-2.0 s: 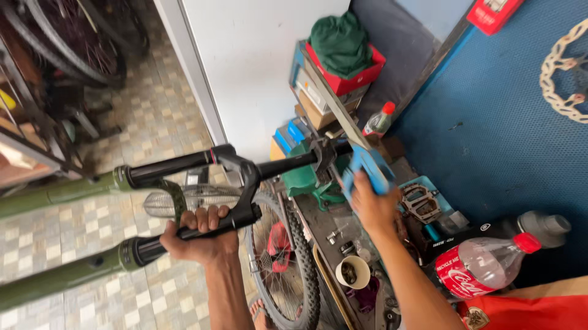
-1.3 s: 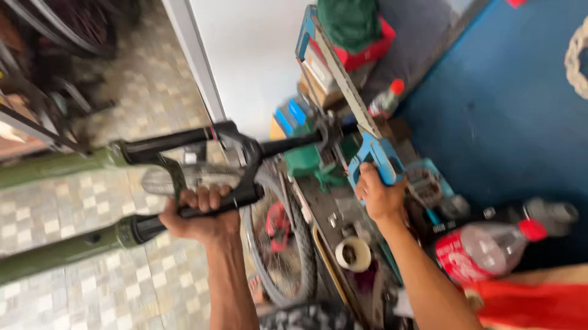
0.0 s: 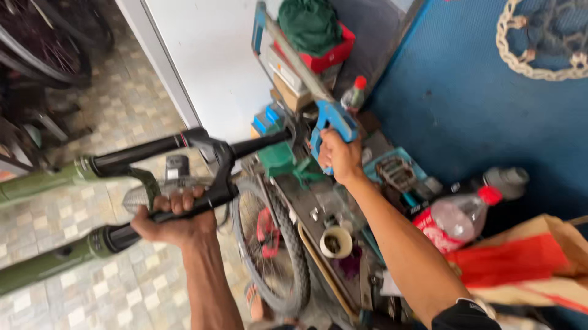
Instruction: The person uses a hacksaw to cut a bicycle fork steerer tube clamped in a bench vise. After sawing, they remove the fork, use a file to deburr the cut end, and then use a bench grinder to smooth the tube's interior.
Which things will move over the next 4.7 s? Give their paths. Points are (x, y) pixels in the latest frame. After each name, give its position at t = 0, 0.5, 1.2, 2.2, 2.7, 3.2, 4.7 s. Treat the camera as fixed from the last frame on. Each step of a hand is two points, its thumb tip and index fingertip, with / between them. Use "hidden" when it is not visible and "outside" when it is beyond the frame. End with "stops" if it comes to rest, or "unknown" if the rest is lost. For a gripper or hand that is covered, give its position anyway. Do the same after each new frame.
green and black bicycle suspension fork: (221, 156) (214, 150) (214, 148) (223, 151) (230, 149) (227, 149) (214, 140)
blue-handled hacksaw: (314, 93) (322, 117) (312, 89) (419, 186) (387, 189) (368, 209) (368, 209)
short black steerer tube offcut: hidden hidden hidden (326, 115) (326, 115) (326, 115) (312, 111)
left hand: (139, 205)/(164, 208) (134, 206)/(159, 208) (134, 202)/(159, 205) (140, 204)/(163, 208) (144, 207)/(171, 209) (141, 206)/(168, 208) (130, 196)/(157, 200)
right hand: (319, 143)/(327, 150) (340, 162)/(341, 171) (330, 143)/(337, 151) (427, 256)/(426, 260) (374, 239)/(388, 229) (374, 167)/(387, 136) (316, 91)/(314, 99)

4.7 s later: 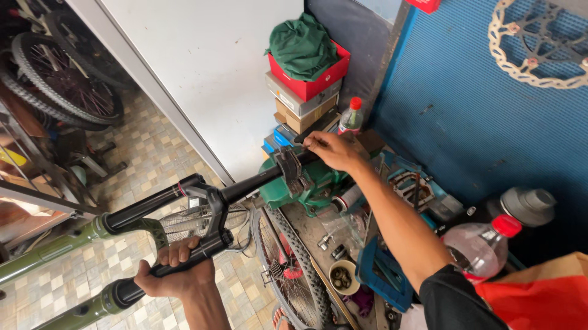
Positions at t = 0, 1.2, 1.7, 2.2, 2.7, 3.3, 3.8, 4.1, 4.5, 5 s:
green and black bicycle suspension fork: (213, 200) (209, 197) (210, 196) (216, 193) (202, 194) (191, 206) (177, 223) (151, 251) outside outside
short black steerer tube offcut: (308, 156) (348, 160) (348, 151) hidden hidden hidden hidden hidden hidden hidden
left hand: (138, 265)/(162, 265) (132, 263)/(156, 263) (135, 258)/(157, 257) (141, 257)/(164, 257) (122, 259)/(145, 260) (126, 264)/(140, 270) (106, 264)/(120, 271) (70, 271)/(91, 274) outside outside
right hand: (306, 141)/(307, 147) (356, 137)/(351, 157) (331, 152)/(340, 145) (261, 126)/(278, 144) (250, 135)/(271, 138) (260, 167)/(251, 167) (291, 196)/(284, 184) (318, 221)/(317, 204) (207, 280)/(206, 258) outside

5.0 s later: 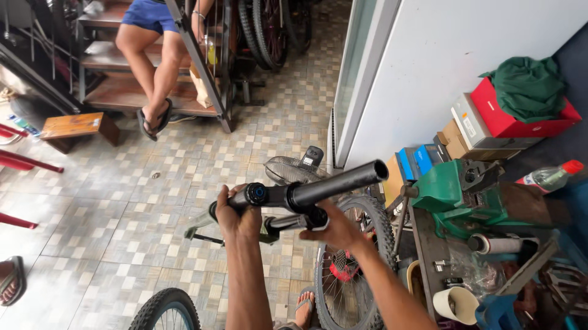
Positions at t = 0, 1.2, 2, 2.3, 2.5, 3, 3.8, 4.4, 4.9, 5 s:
green and black bicycle suspension fork: (276, 197) (307, 201) (355, 277) (340, 273) (328, 239) (312, 207) (332, 268) outside (287, 316) (286, 302)
left hand: (221, 186)/(227, 194) (269, 198)/(300, 196) (325, 267)/(341, 272) (314, 256)/(326, 254) (301, 223)/(314, 229) (293, 193)/(301, 203) (304, 250)/(317, 255) (291, 300)/(309, 307) (273, 272)/(281, 290) (274, 255)/(282, 274)
right hand: (300, 237)/(304, 204) (306, 230)/(317, 219) (351, 306)/(374, 311) outside (286, 307)/(300, 315) (262, 261)/(269, 270) (321, 288)/(346, 310) outside outside (282, 327)/(292, 325)

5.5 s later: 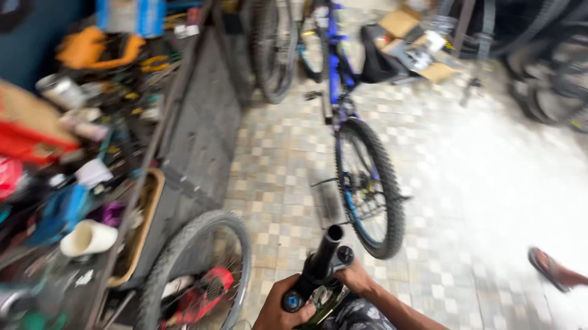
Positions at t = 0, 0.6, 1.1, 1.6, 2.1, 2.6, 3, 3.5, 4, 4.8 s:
green and black bicycle suspension fork: (317, 273) (439, 266) (545, 170) (517, 73) (469, 9) outside outside outside outside outside
left hand: (311, 311)/(313, 293) (425, 273)/(427, 258) (541, 168)/(530, 168) (511, 67)/(504, 72) outside/(464, 0) outside outside outside outside outside
right hand: (330, 272)/(327, 262) (443, 284)/(444, 281) (542, 188)/(544, 198) (523, 90)/(527, 107) (471, 25)/(472, 30) (422, 7)/(421, 5) outside outside outside outside

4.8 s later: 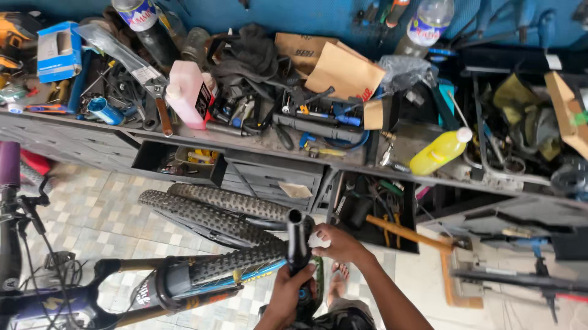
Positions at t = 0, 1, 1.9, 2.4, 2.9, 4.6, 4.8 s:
green and black bicycle suspension fork: (298, 257) (367, 285) (405, 255) (426, 234) (370, 241) hidden hidden
left hand: (313, 268)/(312, 273) (377, 303)/(374, 303) (417, 271)/(409, 272) (430, 248)/(421, 246) (387, 250)/(378, 246) unknown
right hand: (318, 252)/(317, 231) (438, 254)/(441, 244) (540, 237)/(539, 228) (515, 188)/(510, 177) (428, 183)/(418, 170) outside outside

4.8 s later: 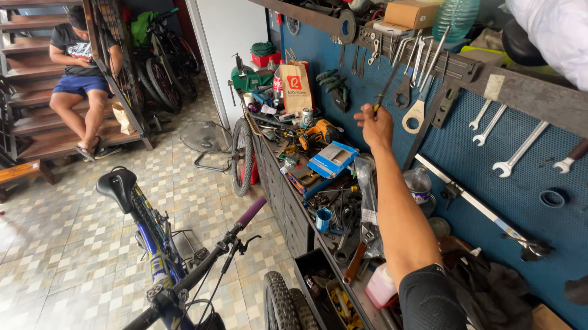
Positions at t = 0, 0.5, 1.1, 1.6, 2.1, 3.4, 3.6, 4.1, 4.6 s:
thin metal file: (386, 89) (380, 270) outside outside hidden hidden hidden hidden hidden
right hand: (366, 105)/(362, 110) (367, 273)/(365, 283) outside outside outside unknown

